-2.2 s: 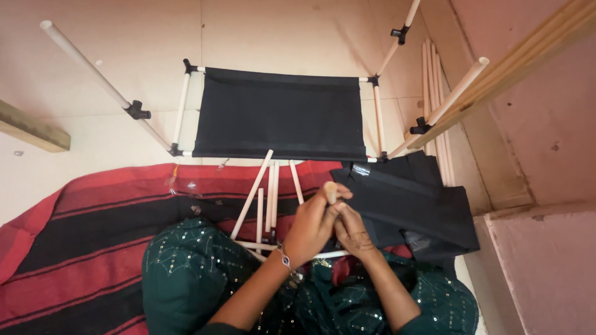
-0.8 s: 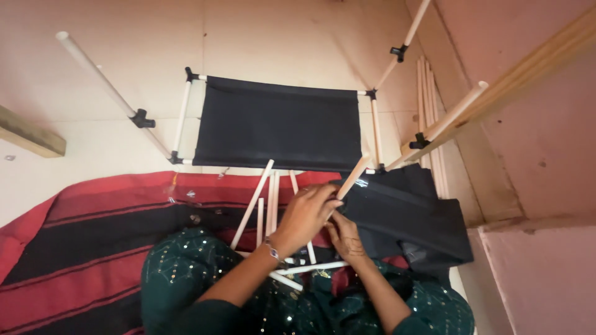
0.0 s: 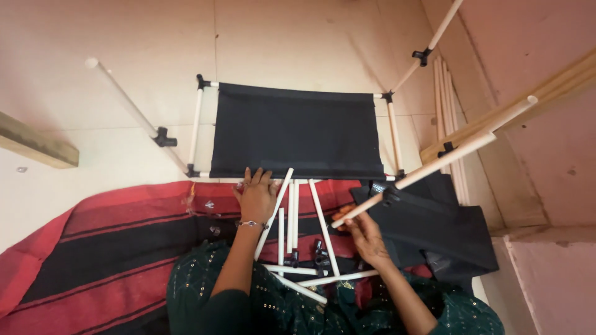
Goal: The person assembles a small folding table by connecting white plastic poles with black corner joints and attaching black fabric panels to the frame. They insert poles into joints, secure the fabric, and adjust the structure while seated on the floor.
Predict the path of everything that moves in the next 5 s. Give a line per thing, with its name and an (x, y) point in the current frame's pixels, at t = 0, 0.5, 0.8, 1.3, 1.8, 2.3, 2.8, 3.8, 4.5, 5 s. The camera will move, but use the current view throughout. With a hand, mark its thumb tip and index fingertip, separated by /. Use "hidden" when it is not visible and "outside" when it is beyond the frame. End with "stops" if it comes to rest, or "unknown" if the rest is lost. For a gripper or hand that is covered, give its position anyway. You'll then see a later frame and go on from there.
white pole with black joint: (395, 189) (340, 116) (275, 90) (226, 98) (273, 118) (221, 93) (165, 67) (173, 47) (182, 44) (181, 44)
left hand: (274, 182)/(270, 174) (293, 173)/(290, 157) (270, 161)/(264, 145) (251, 164)/(248, 161) (256, 177)/(255, 172) (241, 152)/(237, 140) (198, 105)/(194, 97) (191, 85)/(194, 81) (200, 87)/(198, 84) (194, 88)/(198, 85)
right hand: (347, 220)/(342, 212) (305, 161)/(304, 152) (267, 147)/(263, 138) (313, 163)/(325, 145) (321, 172)/(333, 153) (312, 172)/(324, 155) (275, 176)/(299, 149) (279, 172)/(298, 145) stops

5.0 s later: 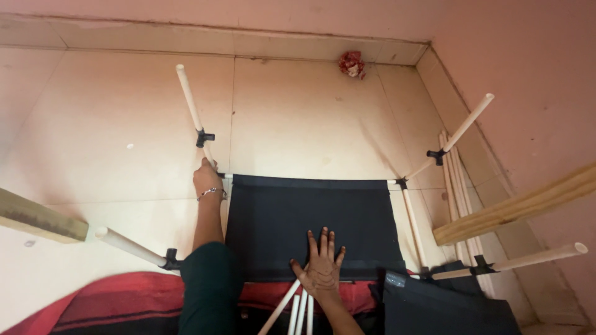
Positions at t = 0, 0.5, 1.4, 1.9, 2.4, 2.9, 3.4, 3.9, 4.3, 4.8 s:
white pole with black joint: (481, 267) (481, 267) (481, 267) (471, 277) (462, 273) (462, 273) (458, 270) (454, 272) stops
left hand: (209, 168)/(213, 164) (244, 197)/(217, 182) (459, 157)/(447, 141) (456, 154)/(450, 152) (452, 149)/(449, 150) (454, 146)/(453, 144) (410, 170)/(407, 159) (416, 169)/(416, 168) (418, 172)/(416, 172) (416, 174)/(416, 172)
right hand: (291, 261)/(312, 231) (289, 259)/(313, 231) (462, 301)/(463, 283) (438, 294)/(440, 279) (434, 291)/(438, 282) (434, 293)/(436, 283) (431, 291)/(434, 283) stops

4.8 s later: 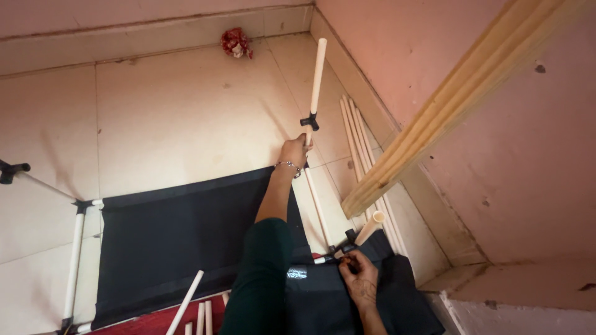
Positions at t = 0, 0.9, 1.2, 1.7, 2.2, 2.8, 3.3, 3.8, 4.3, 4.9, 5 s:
white pole with black joint: (351, 243) (351, 246) (353, 246) (355, 231) (355, 250) (364, 245) (367, 247) (356, 237) stops
left hand: (309, 146)/(309, 144) (305, 152)/(308, 147) (306, 147)/(311, 143) (299, 261)/(292, 240) (360, 256)/(353, 241) (359, 253)/(360, 247) (359, 253)/(362, 250) outside outside outside outside
right hand: (342, 262)/(345, 256) (340, 261)/(344, 254) (342, 259)/(343, 250) (346, 253)/(348, 248) (377, 245)/(376, 212) (384, 241)/(379, 231) (380, 240)/(378, 227) (382, 244)/(389, 228) (356, 248)/(363, 245) outside/(321, 288) (282, 332)/(320, 287)

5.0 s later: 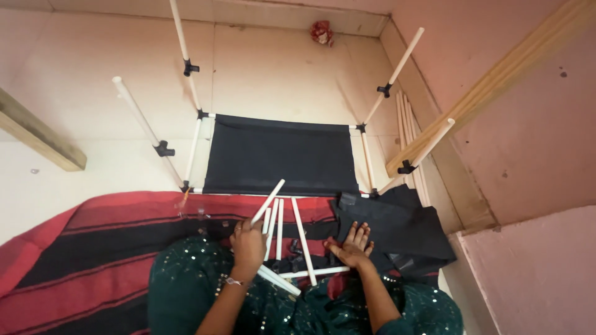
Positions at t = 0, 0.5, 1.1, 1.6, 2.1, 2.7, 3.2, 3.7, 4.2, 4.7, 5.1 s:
black fabric panel: (393, 228) (393, 228) (393, 228) (393, 228) (394, 232) (384, 232) (368, 243) (340, 257) (304, 267) (293, 184) (287, 184)
left hand: (266, 236)/(261, 219) (272, 237)/(265, 217) (287, 236)/(282, 219) (290, 233)/(291, 228) (289, 235)/(291, 232) (354, 237)/(366, 218) (323, 263)/(342, 258) (295, 276)/(315, 271) (233, 266)/(240, 259) (238, 225)/(242, 216) (259, 226)/(246, 213)
right hand: (324, 244)/(357, 223) (323, 242)/(358, 222) (335, 239)/(357, 221) (383, 215)/(382, 205) (369, 227)/(379, 202) (371, 229)/(375, 211) (409, 243)/(410, 203) (364, 247)/(360, 215) (367, 238)/(370, 228) (286, 118)/(286, 108) (296, 178)/(297, 164)

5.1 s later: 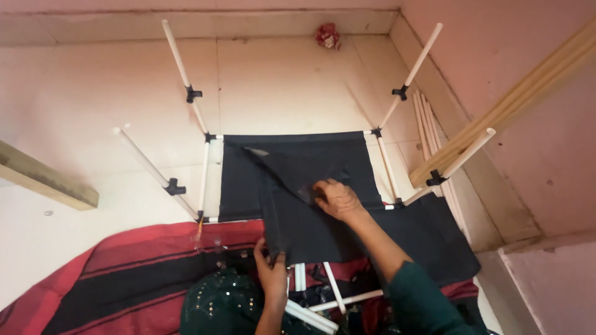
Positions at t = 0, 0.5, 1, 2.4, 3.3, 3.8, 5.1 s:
black fabric panel: (307, 207) (308, 205) (315, 199) (311, 193) stops
long white pole: hidden hidden hidden (453, 181) (461, 209) (554, 156) (339, 179)
long white pole: hidden hidden hidden (443, 176) (451, 201) (447, 196) (447, 208)
left hand: (282, 255)/(268, 241) (286, 254)/(281, 242) (288, 255)/(281, 243) (302, 273)/(305, 261) (303, 270)/(307, 261) (304, 270)/(308, 262) (332, 265)/(330, 253)
right hand: (317, 201)/(317, 186) (319, 187)/(338, 191) (356, 153)/(348, 149) (465, 228)/(472, 224) (482, 261)/(476, 270) (467, 265)/(454, 265) (380, 239)/(381, 237)

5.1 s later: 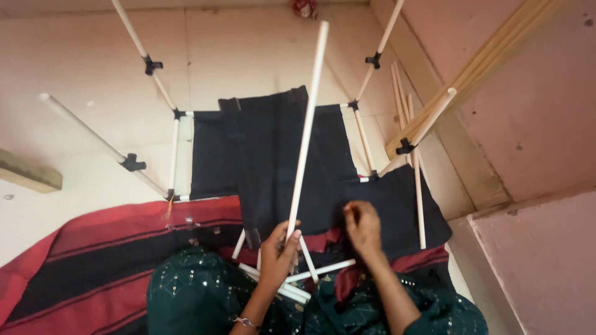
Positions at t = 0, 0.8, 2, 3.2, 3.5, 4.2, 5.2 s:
black fabric panel: (282, 166) (276, 163) (282, 147) (282, 149) (282, 148) (281, 149) (275, 165)
long white pole: (305, 149) (301, 184) (305, 267) (309, 278) (302, 282) (305, 285) (308, 284)
left hand: (299, 234)/(299, 224) (299, 235)/(297, 235) outside/(286, 299) (304, 293)/(310, 287) (295, 300)/(299, 294) (296, 300)/(300, 294) (311, 244)/(320, 247)
right hand: (349, 208)/(351, 206) (328, 166)/(337, 170) (334, 199)/(334, 194) (334, 199)/(331, 196) (333, 200)/(331, 196) (332, 200)/(329, 196) (315, 217)/(312, 222)

